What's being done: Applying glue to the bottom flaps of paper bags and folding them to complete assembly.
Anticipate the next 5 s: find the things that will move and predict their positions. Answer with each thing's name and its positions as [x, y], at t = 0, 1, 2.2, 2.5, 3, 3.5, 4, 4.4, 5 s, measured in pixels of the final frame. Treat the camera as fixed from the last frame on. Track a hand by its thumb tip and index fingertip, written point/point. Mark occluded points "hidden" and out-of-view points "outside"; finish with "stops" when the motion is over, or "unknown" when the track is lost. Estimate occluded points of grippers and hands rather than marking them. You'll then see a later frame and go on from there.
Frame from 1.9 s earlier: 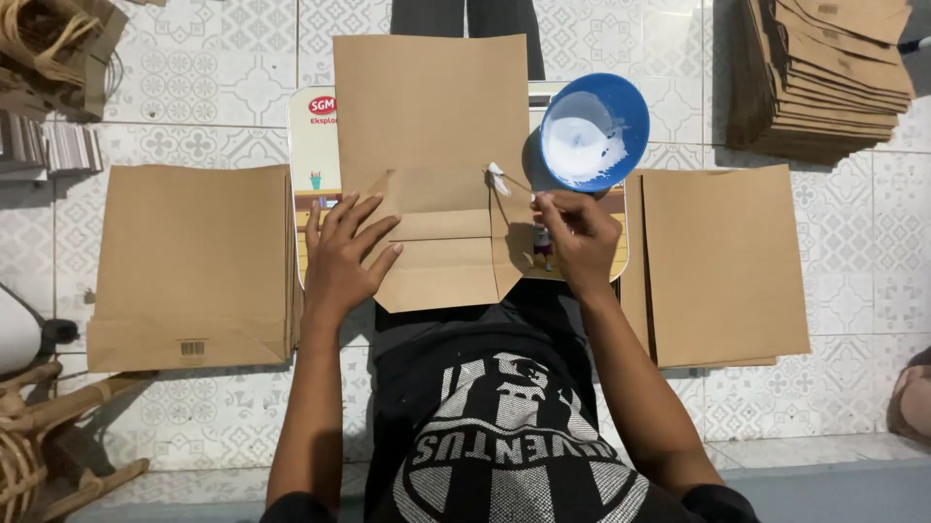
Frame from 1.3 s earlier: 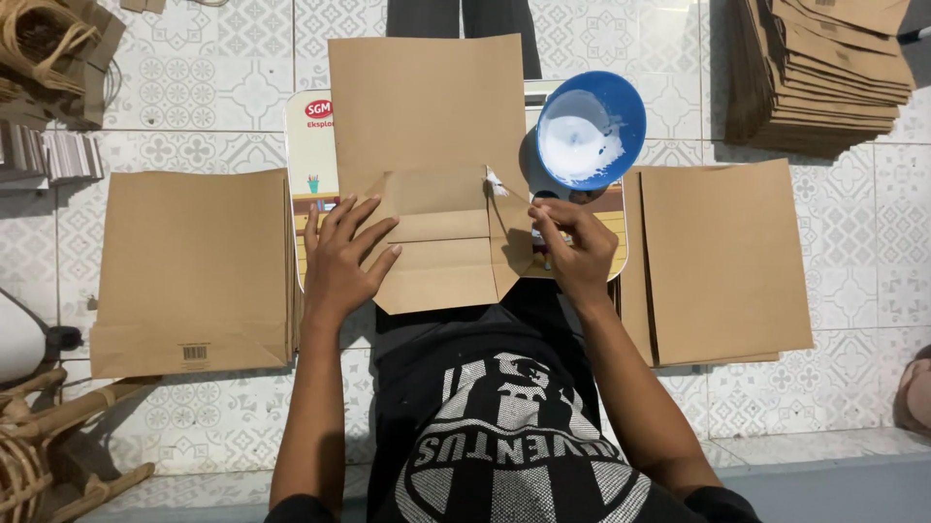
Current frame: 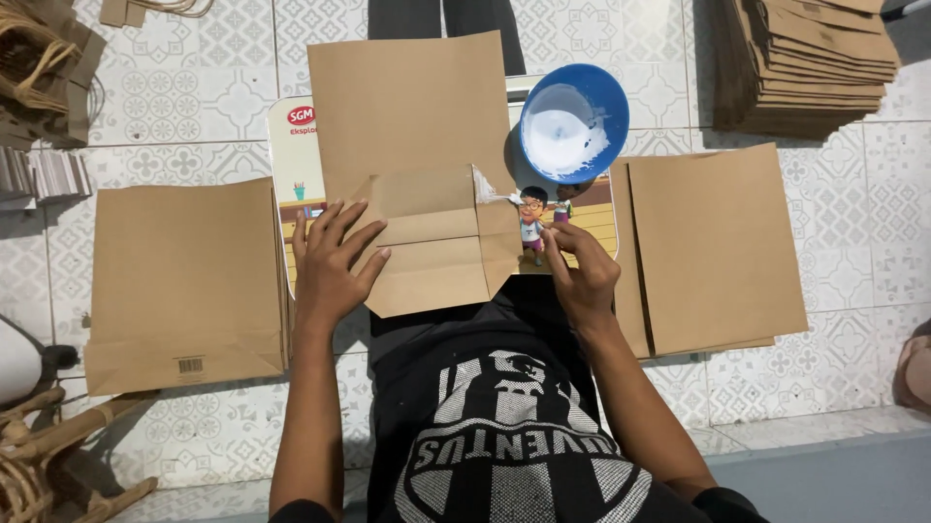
brown paper bag: [415, 174] [415, 174] [416, 175] [424, 185] [437, 178] stops
thin glue applicator stick: [529, 215] [523, 217] [483, 188] [421, 234] [404, 222] [404, 248] [389, 253] [388, 257] [393, 246]
left hand: [392, 248]/[385, 226] [393, 250]/[386, 227] [382, 246]/[375, 222] [385, 251]/[366, 216] stops
right hand: [546, 231]/[547, 238] [536, 232]/[540, 233] [500, 204]/[508, 208] [448, 241]/[459, 244] [421, 226]/[426, 232] [417, 254]/[424, 264] [410, 260]/[420, 270] [406, 266]/[414, 272] [413, 251]/[422, 261]

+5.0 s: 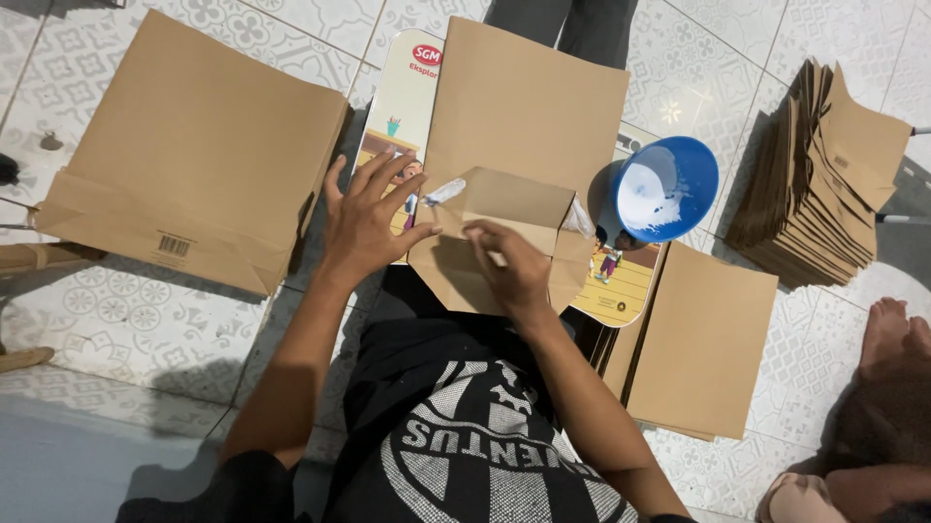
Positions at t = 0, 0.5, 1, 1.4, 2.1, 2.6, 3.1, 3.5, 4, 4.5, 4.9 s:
thin glue applicator stick: [454, 215] [475, 205] [469, 221] [480, 223] [460, 223] [471, 226] [589, 245] [585, 249] [603, 249] [601, 250] [588, 235]
right hand: [471, 229]/[477, 242] [489, 219]/[496, 229] [486, 234]/[492, 245] [494, 233]/[500, 243] [471, 238]/[476, 247] [483, 237]/[487, 247] [612, 270]/[614, 276] [596, 264]/[600, 274] [617, 265]/[616, 273] [617, 267]/[617, 274] [602, 251]/[603, 256]

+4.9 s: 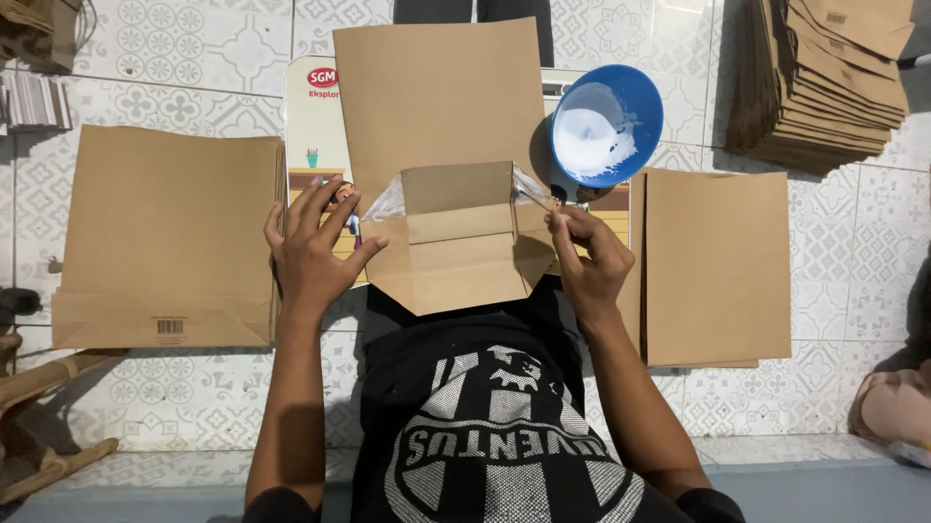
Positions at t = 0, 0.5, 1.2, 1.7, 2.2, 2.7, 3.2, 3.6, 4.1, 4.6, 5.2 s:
thin glue applicator stick: [541, 203] [535, 202] [549, 201] [567, 194] [548, 192] [606, 151] [610, 159] stops
left hand: [392, 237]/[361, 197] [391, 237]/[361, 197] [394, 237]/[361, 197] [393, 237]/[362, 197] [392, 235]/[362, 195] [390, 236]/[362, 194] [382, 229]/[363, 193] [371, 237]/[360, 196] [370, 239]/[362, 221] [376, 245]/[397, 238] [368, 238]/[389, 238]
right hand: [559, 215]/[561, 221] [551, 214]/[555, 219] [566, 213]/[568, 218] [594, 213]/[601, 221] [568, 206]/[573, 213] [628, 149]/[635, 151] [642, 183]/[678, 166] [533, 244]/[558, 192] [516, 254]/[523, 227] [431, 255]/[430, 234] [424, 251]/[415, 215]

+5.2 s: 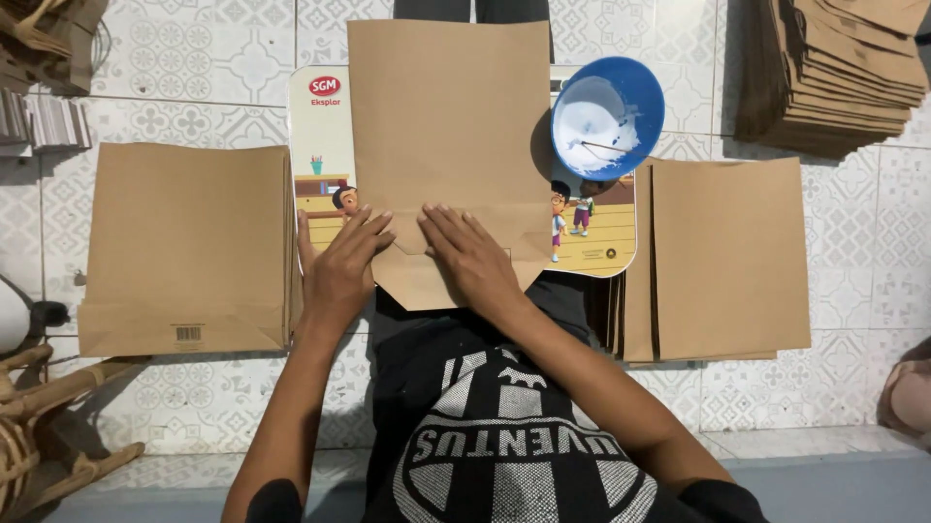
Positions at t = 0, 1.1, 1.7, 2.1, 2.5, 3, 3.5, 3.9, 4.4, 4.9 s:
left hand: [373, 238]/[393, 237] [381, 243]/[388, 233] [393, 251]/[393, 235] [393, 248]/[392, 234] [395, 249]/[391, 238] [511, 226]/[493, 154] [486, 238]/[479, 160] [453, 210]/[454, 155] [409, 197]/[399, 145] [401, 243]/[386, 221]
right hand: [427, 249]/[417, 214] [525, 240]/[535, 208] [520, 242]/[517, 229] [524, 235]/[514, 232] [442, 210]/[461, 145] [459, 204]/[455, 151] [456, 193]/[452, 147] stops

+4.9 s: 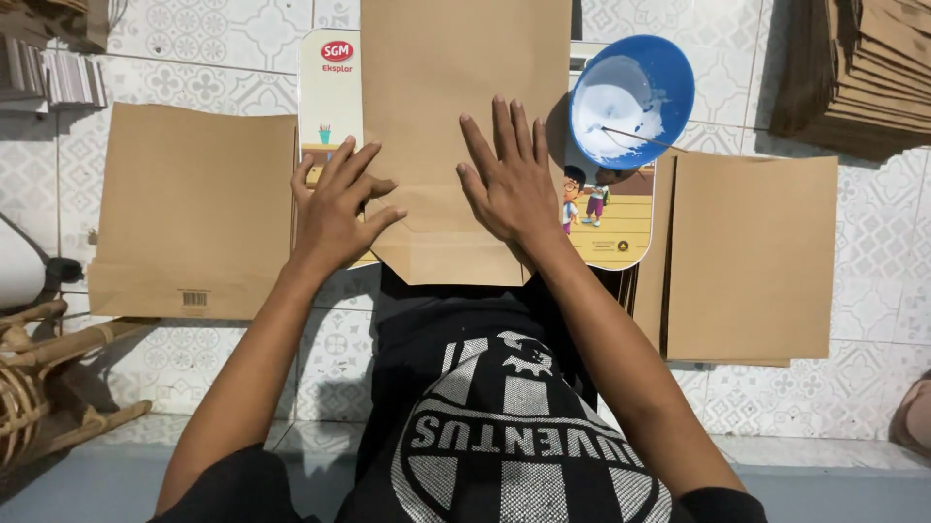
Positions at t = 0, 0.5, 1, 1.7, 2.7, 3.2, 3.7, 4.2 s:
brown paper bag: [465, 134] [466, 133] [467, 137] [461, 140] [465, 129] [414, 101] [381, 89] [384, 87]
left hand: [405, 216]/[391, 192] [381, 195]/[392, 190] [400, 230]/[379, 196] [514, 179]/[496, 115] [417, 213]/[415, 185] [412, 209]/[396, 185] [447, 225]/[409, 184] [461, 229]/[435, 180]
right hand: [462, 168]/[468, 115] [462, 168]/[468, 115] [463, 169]/[469, 115] [459, 188]/[468, 115] [522, 202]/[521, 187] [662, 183]/[699, 164] [668, 152]/[686, 143] [649, 143]/[655, 131]

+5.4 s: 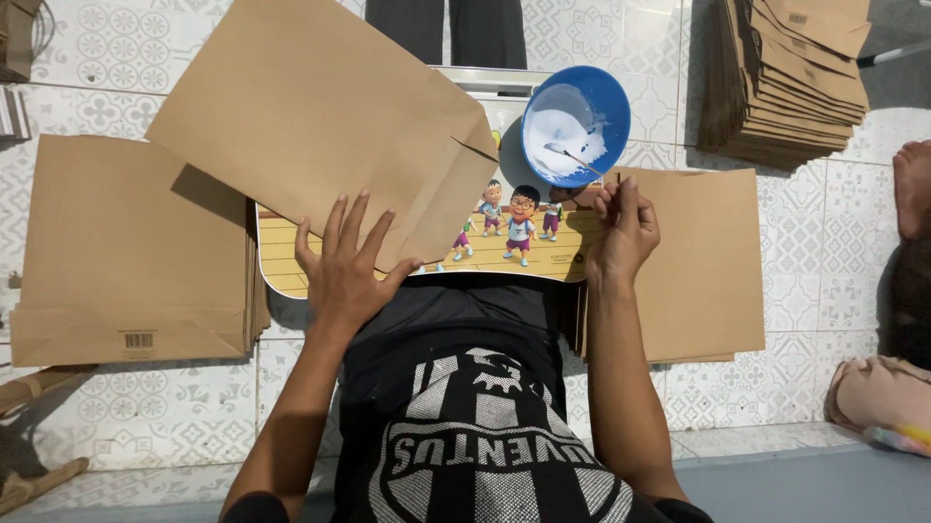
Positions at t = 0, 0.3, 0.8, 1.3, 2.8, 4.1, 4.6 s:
brown paper bag: [332, 131] [334, 134] [332, 139] [334, 147] [328, 152] [338, 147] [338, 146]
thin glue applicator stick: [583, 164] [581, 167] [539, 183] [522, 195] [459, 256] [491, 223] [479, 242]
left hand: [420, 258]/[392, 214] [425, 263]/[396, 218] [426, 265]/[398, 221] [428, 267]/[400, 223] [411, 254]/[401, 219] [396, 263]/[400, 219] [398, 262]/[401, 219]
right hand: [637, 183]/[625, 193] [631, 184]/[619, 197] [595, 195]/[584, 208] [569, 200]/[568, 219] [480, 277]/[480, 261] [507, 237]/[507, 235] [496, 255]/[495, 252]

